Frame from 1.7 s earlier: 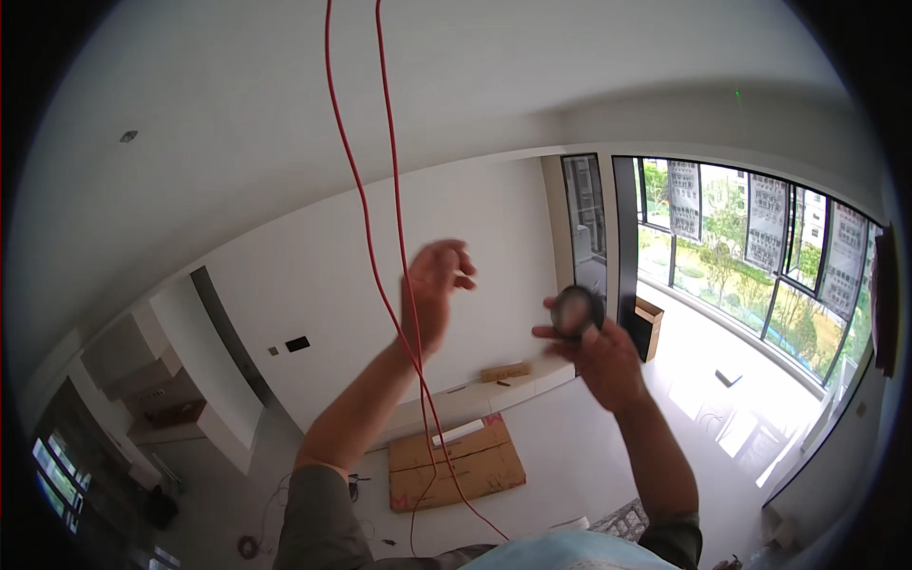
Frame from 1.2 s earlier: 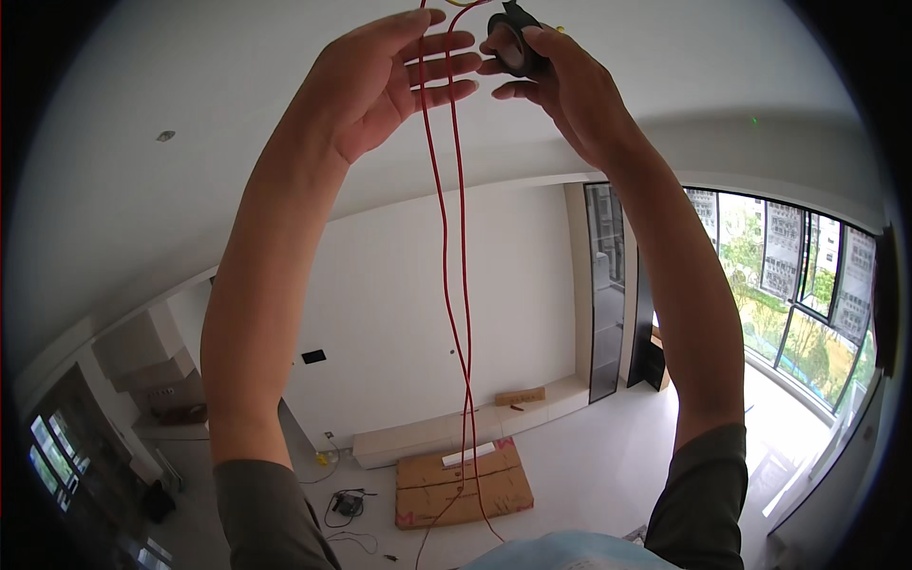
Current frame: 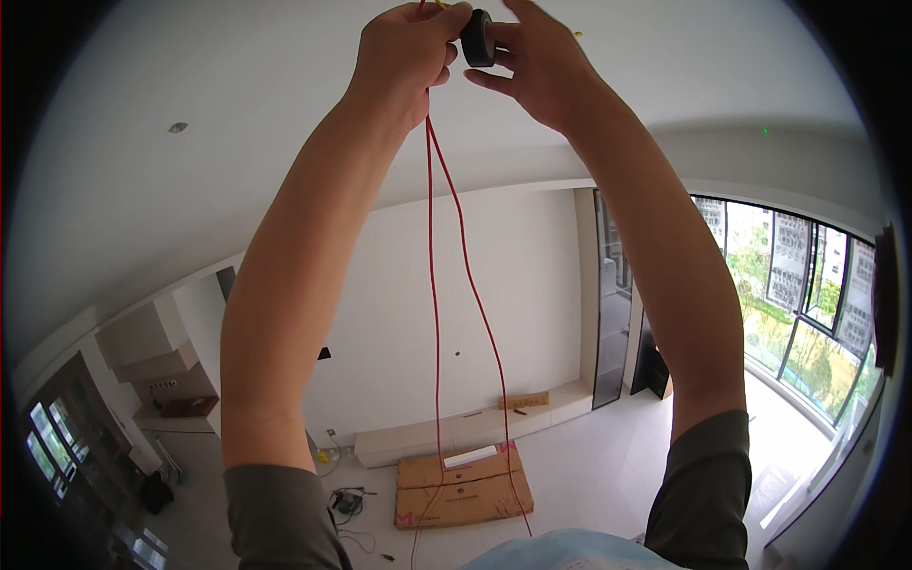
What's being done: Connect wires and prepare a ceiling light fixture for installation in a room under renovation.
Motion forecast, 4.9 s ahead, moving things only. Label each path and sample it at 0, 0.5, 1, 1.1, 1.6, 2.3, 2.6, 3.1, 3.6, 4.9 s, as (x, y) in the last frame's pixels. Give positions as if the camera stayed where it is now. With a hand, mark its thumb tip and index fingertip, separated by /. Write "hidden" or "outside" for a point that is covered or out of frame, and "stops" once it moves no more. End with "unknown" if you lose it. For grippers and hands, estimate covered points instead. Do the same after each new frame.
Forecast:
black electrical tape roll: (479, 38) (470, 6) (501, 2) (521, 7) (483, 14) (488, 34) (471, 9) (481, 58) (479, 7) (502, 66)
pair of red wires: (450, 271) (418, 267) (432, 261) (437, 262) (415, 265) (440, 258) (412, 262) (421, 257) (426, 254) (421, 260)
right hand: outside/(467, 14) outside outside (571, 8)/outside outside (506, 27)/(475, 26) outside (515, 73)/(492, 74) outside/(472, 5) (536, 78)/(495, 53)

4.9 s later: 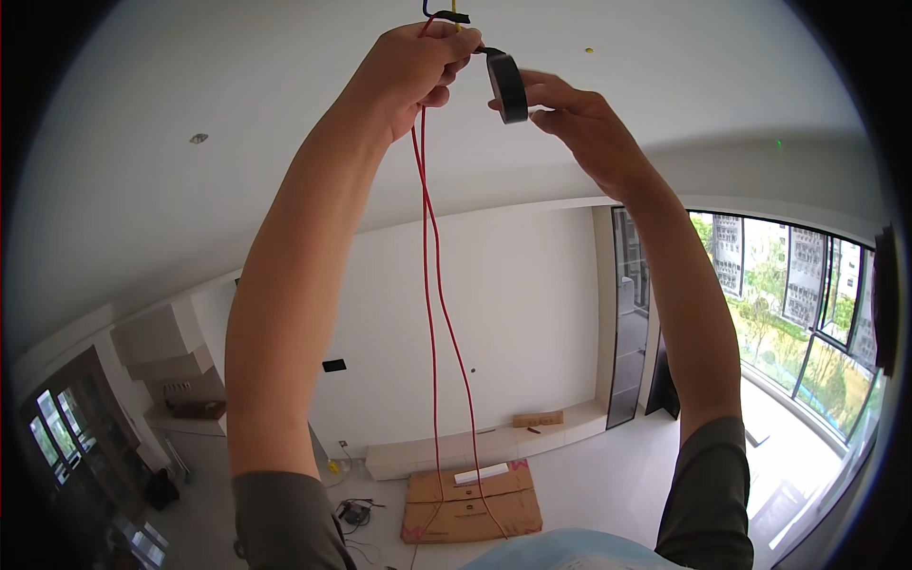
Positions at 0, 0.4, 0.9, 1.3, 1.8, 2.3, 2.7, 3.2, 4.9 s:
black electrical tape roll: (507, 88) (511, 32) (497, 72) (475, 23) (500, 78) (497, 81) (500, 77) (503, 72) outside
pair of red wires: (433, 278) (431, 279) (435, 282) (435, 281) (447, 282) (450, 288) (450, 283) (491, 288) (421, 516)
left hand: (483, 40)/(469, 55) (485, 44)/(471, 55) (480, 40)/(462, 54) (476, 40)/(458, 55) (462, 37)/(449, 44) (484, 61)/(468, 63) (479, 46)/(469, 44) (500, 31)/(493, 39) unknown
right hand: (541, 99)/(500, 76) (508, 16)/(494, 28) (504, 99)/(481, 79) (506, 37)/(478, 22) (478, 112)/(486, 100) (480, 105)/(476, 104) (492, 76)/(465, 70) (523, 39)/(470, 60) outside

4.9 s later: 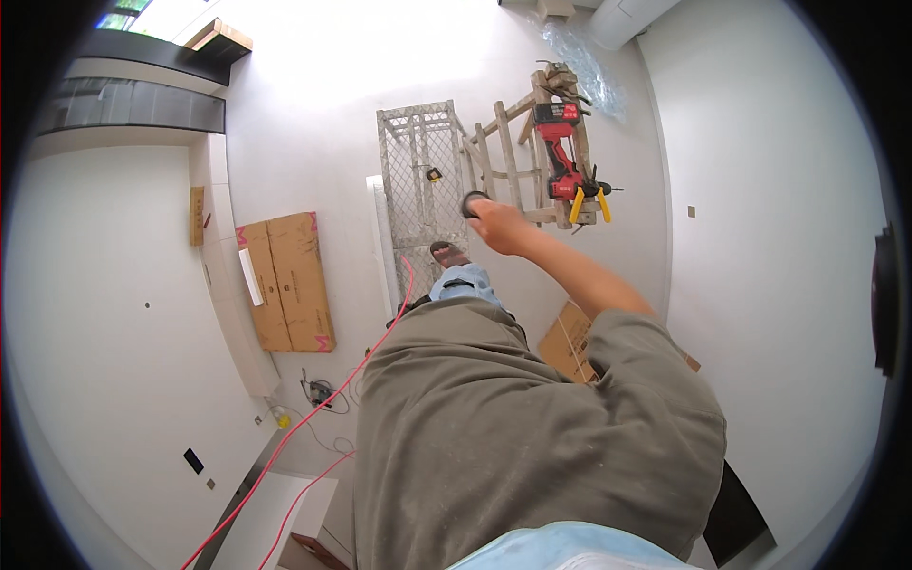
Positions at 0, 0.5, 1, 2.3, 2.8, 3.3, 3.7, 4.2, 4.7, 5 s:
black electrical tape roll: (475, 205) (524, 192) (577, 180) (332, 333) (343, 335) (355, 352) (329, 352) (326, 350) (314, 347) (314, 360)
pair of red wires: (292, 449) (292, 449) (166, 458) (171, 215) (94, 94) (157, 273) (189, 336) (180, 364) (174, 383) (158, 376)
yellow-handled wire stripper: (590, 197) (590, 197) (590, 197) (590, 197) (590, 197) (590, 197) (590, 197) (595, 186) (437, 300) (348, 357)
right hand: (468, 222)/(472, 214) (581, 200)/(583, 201) (585, 188)/(574, 173) (318, 332)/(315, 332) (327, 338)/(317, 329) (358, 358)/(358, 343) (455, 254)/(472, 231) (578, 200)/(608, 179) (447, 304)/(426, 292) (352, 368)/(333, 356)

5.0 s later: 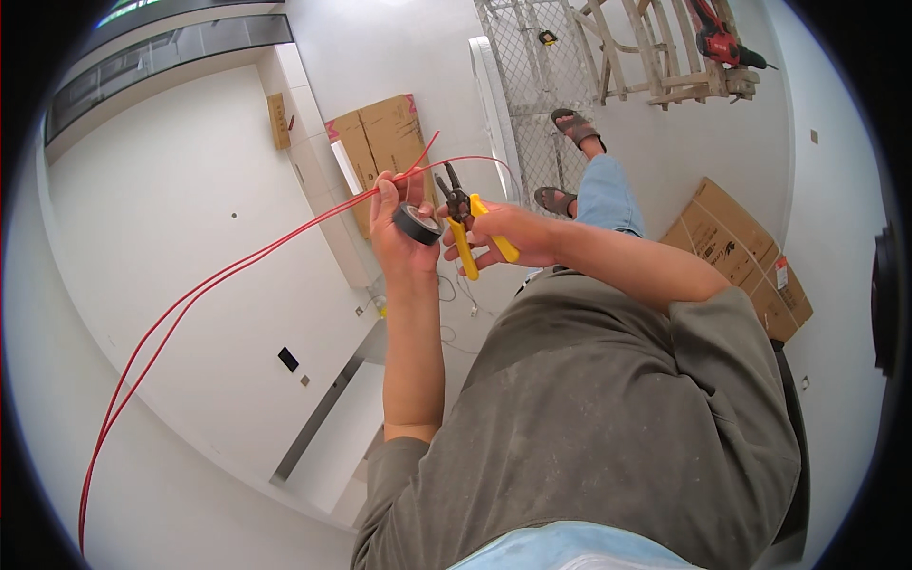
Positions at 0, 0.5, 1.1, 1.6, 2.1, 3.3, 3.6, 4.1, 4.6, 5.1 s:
black electrical tape roll: (418, 225) (413, 256) (401, 263) (353, 381) (367, 406) (434, 270) (427, 269) (437, 276) (443, 308) (454, 292)
pair of red wires: (221, 276) (242, 336) (224, 344) (246, 433) (302, 435) (222, 283) (241, 312) (229, 377) (275, 424) (292, 372)
yellow-handled wire stripper: (466, 217) (455, 232) (434, 240) (410, 292) (688, 162) (687, 225) (695, 253) (689, 222) (674, 238) (673, 244)
left hand: (380, 183)/(387, 175) (377, 218)/(383, 210) (361, 231)/(366, 222) (318, 372)/(318, 363) (333, 390)/(331, 381) (421, 237)/(425, 227) (419, 230)/(421, 215) (426, 235)/(432, 222) (436, 266)/(442, 253) (441, 245)/(443, 238)
right hand: (471, 233)/(443, 219) (457, 240)/(431, 221) (436, 246)/(419, 234) (416, 292)/(403, 291) (684, 151)/(681, 132) (685, 196)/(681, 199) (688, 243)/(690, 243) (676, 209)/(683, 196) (665, 231)/(670, 221) (670, 220)/(669, 208)

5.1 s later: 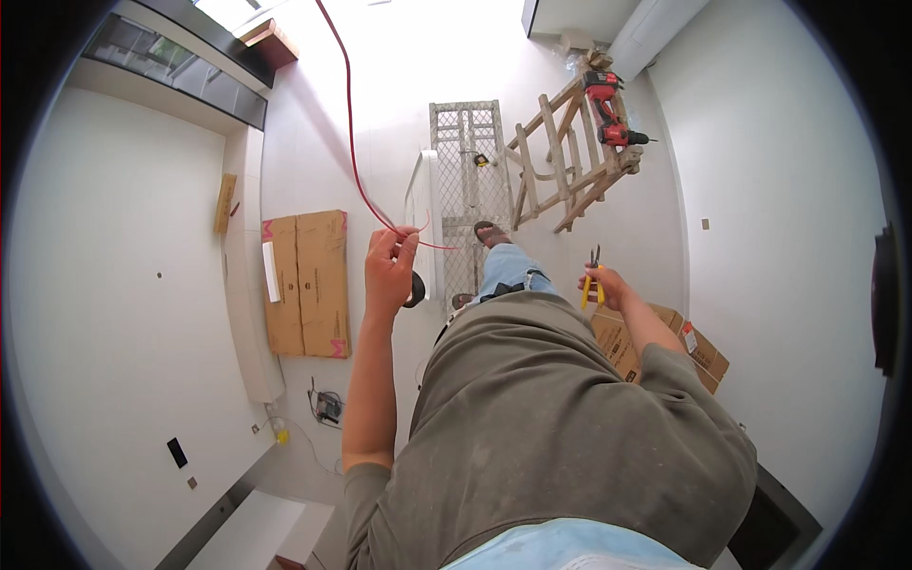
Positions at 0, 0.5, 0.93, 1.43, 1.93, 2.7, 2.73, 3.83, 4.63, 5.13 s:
black electrical tape roll: (413, 289) (412, 305) (405, 317) (393, 313) (363, 382) (392, 341) (393, 339) (399, 299) (479, 390) (546, 364)
pair of red wires: (351, 142) (317, 186) (438, 103) stops
yellow-handled wire stripper: (593, 279) (590, 268) (619, 287) (631, 232) (630, 145) stops
left hand: (412, 236)/(412, 234) (412, 252)/(403, 231) (389, 302)/(394, 290) (378, 300)/(381, 294) (349, 368)/(351, 362) (382, 335)/(378, 331) (384, 335)/(378, 330) (398, 300)/(390, 288) (459, 378)/(467, 376) (533, 360)/(535, 358)
right hand: (585, 272)/(583, 268) (585, 258)/(582, 256) (610, 264)/(609, 273) (632, 220)/(626, 232) (636, 149)/(636, 148) (644, 165)/(651, 161) (645, 173)/(651, 170) (401, 299)/(366, 287) (459, 262)/(460, 255) (446, 265)/(439, 267)

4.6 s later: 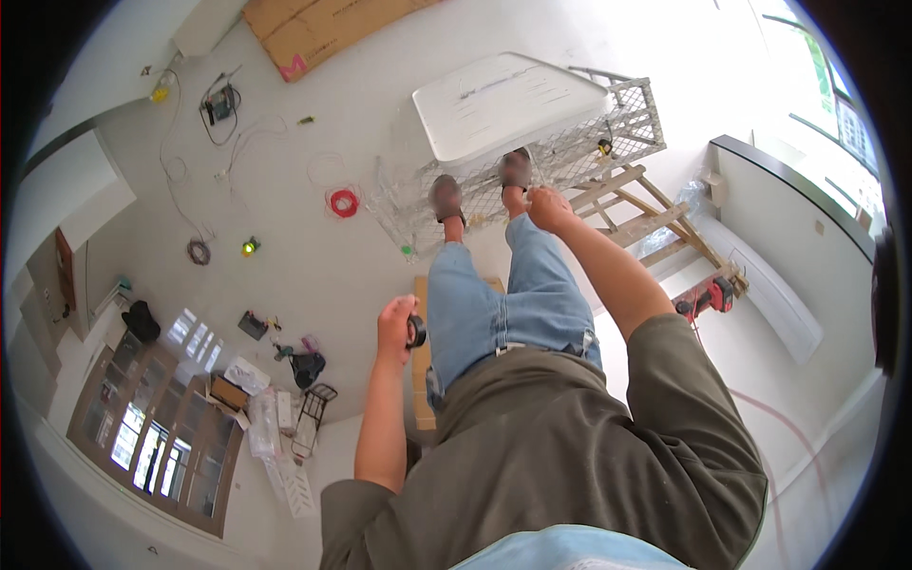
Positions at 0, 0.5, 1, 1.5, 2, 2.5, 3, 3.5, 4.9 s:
black electrical tape roll: (415, 331) (468, 352) (472, 331) (482, 329) (480, 293) (401, 249) (340, 278) (285, 374) (287, 537)
white rectangular ceiling light fixture: (506, 105) (506, 112) (509, 114) (512, 89) (505, 84) (570, 141) (540, 160) (420, 227) (385, 374)
left hand: (410, 300)/(416, 303) (459, 331)/(461, 330) (462, 313)/(464, 311) (472, 309)/(474, 307) (470, 261)/(474, 264) (360, 235)/(385, 221) (298, 263)/(311, 250) (234, 349)/(252, 340) (233, 529)/(227, 498)
right hand: (524, 205)/(529, 200) (488, 160)/(480, 151) (487, 158)/(485, 155) (482, 124)/(497, 110) (498, 91)/(522, 76) unknown

